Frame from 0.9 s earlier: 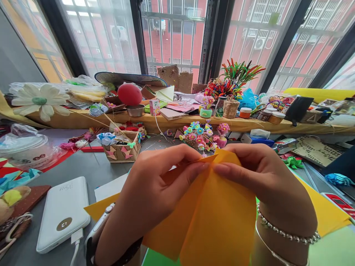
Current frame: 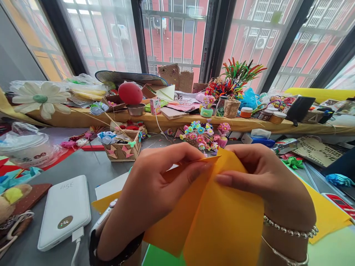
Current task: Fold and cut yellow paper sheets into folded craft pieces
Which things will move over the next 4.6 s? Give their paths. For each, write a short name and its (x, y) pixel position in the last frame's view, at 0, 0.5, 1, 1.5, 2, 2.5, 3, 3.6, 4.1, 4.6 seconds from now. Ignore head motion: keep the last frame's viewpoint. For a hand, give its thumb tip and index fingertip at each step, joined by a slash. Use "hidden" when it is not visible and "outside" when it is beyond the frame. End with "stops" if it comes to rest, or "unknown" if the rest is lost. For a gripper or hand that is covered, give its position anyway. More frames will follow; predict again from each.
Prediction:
yellow paper folded into a triangle: (175, 222) (177, 221) (169, 182) (171, 192) (162, 197) (168, 197) (163, 188) (170, 186) (164, 181) (168, 179)
rectangular yellow paper strip: (227, 214) (227, 214) (212, 165) (218, 169) (214, 162) (217, 164) (214, 162) (220, 158) (213, 148) (216, 149)
left hand: (207, 165)/(210, 174) (208, 165)/(210, 175) (174, 132)/(175, 133) (166, 133)/(168, 133) (177, 137)/(177, 136) (180, 141)/(182, 142) (178, 141)/(181, 141) (180, 141)/(182, 141) (177, 142)/(178, 137) (179, 145)/(180, 144)
right hand: (219, 182)/(220, 176) (217, 179)/(215, 171) (222, 147)/(218, 126) (221, 147)/(215, 144) (217, 143)/(214, 143) (217, 145)/(214, 141) (218, 148)/(215, 142) (219, 143)/(216, 141) (218, 151)/(216, 144) (221, 146)/(218, 143)

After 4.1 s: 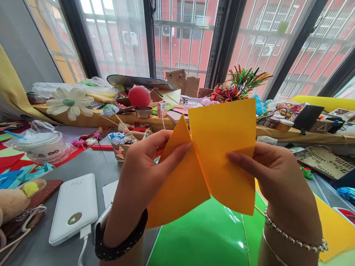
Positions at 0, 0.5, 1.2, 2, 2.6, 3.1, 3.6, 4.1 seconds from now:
yellow paper folded into a triangle: (179, 183) (181, 181) (181, 185) (182, 177) (188, 171) (186, 172) (189, 170) (183, 178)
rectangular yellow paper strip: (225, 154) (227, 155) (226, 155) (227, 152) (229, 149) (223, 145) (223, 148) (222, 141)
left hand: (192, 147)/(192, 142) (193, 149)/(192, 149) (193, 147)/(191, 150) (201, 153)/(197, 154) (199, 150)/(194, 157) (197, 148)/(189, 154) (197, 146)/(188, 159) (199, 157)/(197, 154)
right hand: (230, 157)/(228, 151) (232, 152)/(229, 149) (230, 148)/(225, 144) (231, 150)/(230, 146) (231, 147)/(228, 144) (230, 149)/(227, 142) (231, 147)/(226, 144) (229, 148)/(225, 143)

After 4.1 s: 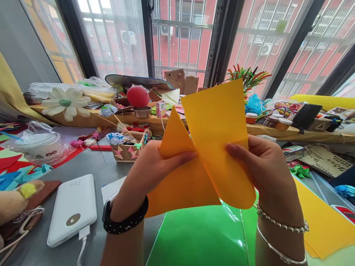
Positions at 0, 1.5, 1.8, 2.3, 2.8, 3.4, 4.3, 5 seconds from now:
yellow paper folded into a triangle: (180, 179) (177, 181) (178, 188) (177, 246) (174, 245) stops
rectangular yellow paper strip: (221, 140) (218, 141) (218, 158) (225, 224) (222, 220) stops
pink patterned ruler: hidden hidden hidden (165, 182) (167, 178) (199, 195) (203, 231) hidden
left hand: (197, 156)/(195, 153) (189, 149)/(174, 162) (195, 155)/(191, 154) (168, 184)/(171, 177) (165, 181)/(168, 181) (199, 212)/(208, 209) (209, 251)/(203, 206) unknown
right hand: (227, 148)/(224, 142) (226, 153)/(221, 150) (221, 162)/(217, 161) (220, 213)/(221, 216) (219, 209)/(217, 207) (221, 208)/(218, 204) (222, 208)/(220, 204) (222, 208)/(222, 204)

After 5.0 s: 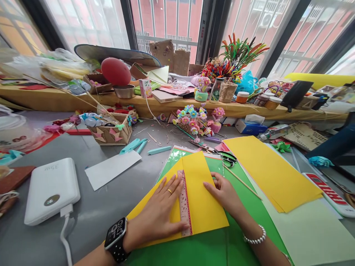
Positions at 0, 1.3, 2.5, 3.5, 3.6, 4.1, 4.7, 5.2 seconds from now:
rectangular yellow paper strip: (203, 192) (203, 192) (199, 195) (189, 184) (191, 187) (189, 187) (194, 194) (188, 191)
right hand: (204, 182)/(205, 178) (217, 180)/(211, 170) (220, 218)/(210, 226) (189, 206)/(191, 205) (197, 208)/(192, 200) (198, 193)/(195, 190) (195, 177)/(196, 183) (191, 185)/(194, 188)

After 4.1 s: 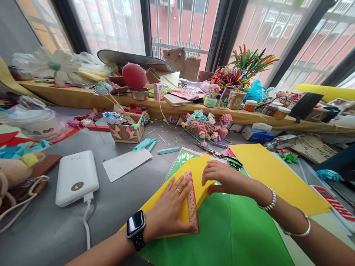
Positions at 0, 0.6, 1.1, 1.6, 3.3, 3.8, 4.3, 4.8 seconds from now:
rectangular yellow paper strip: (200, 185) (204, 192) (199, 188) (199, 180) (47, 119) (40, 127) (31, 137) (22, 146)
right hand: (207, 192)/(205, 188) (204, 177)/(205, 183) (200, 184)/(203, 187) (205, 181)/(201, 177) (209, 175)/(208, 177) (206, 176)/(203, 177) (193, 214)/(187, 182) (197, 189)/(199, 167)

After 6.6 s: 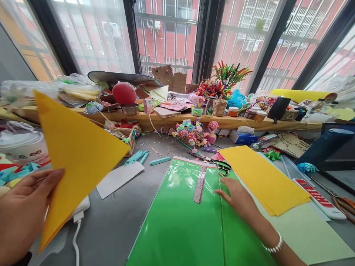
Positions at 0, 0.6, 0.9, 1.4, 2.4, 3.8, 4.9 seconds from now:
yellow paper folded into a triangle: (132, 193) (116, 177) (145, 201) (150, 214) (166, 205) (165, 205) (181, 201)
glossy green plastic paper sleeve: (184, 213) (166, 214) (182, 224) stops
small metal scissors: (204, 158) (204, 158) (204, 158) (204, 158) (209, 163) (199, 181) (203, 165)
right hand: (216, 190)/(219, 181) (186, 205)/(191, 181) (203, 172)/(203, 167) (202, 172)/(200, 166) (210, 173)/(208, 177) (201, 185)/(203, 180) (195, 174)/(200, 182)

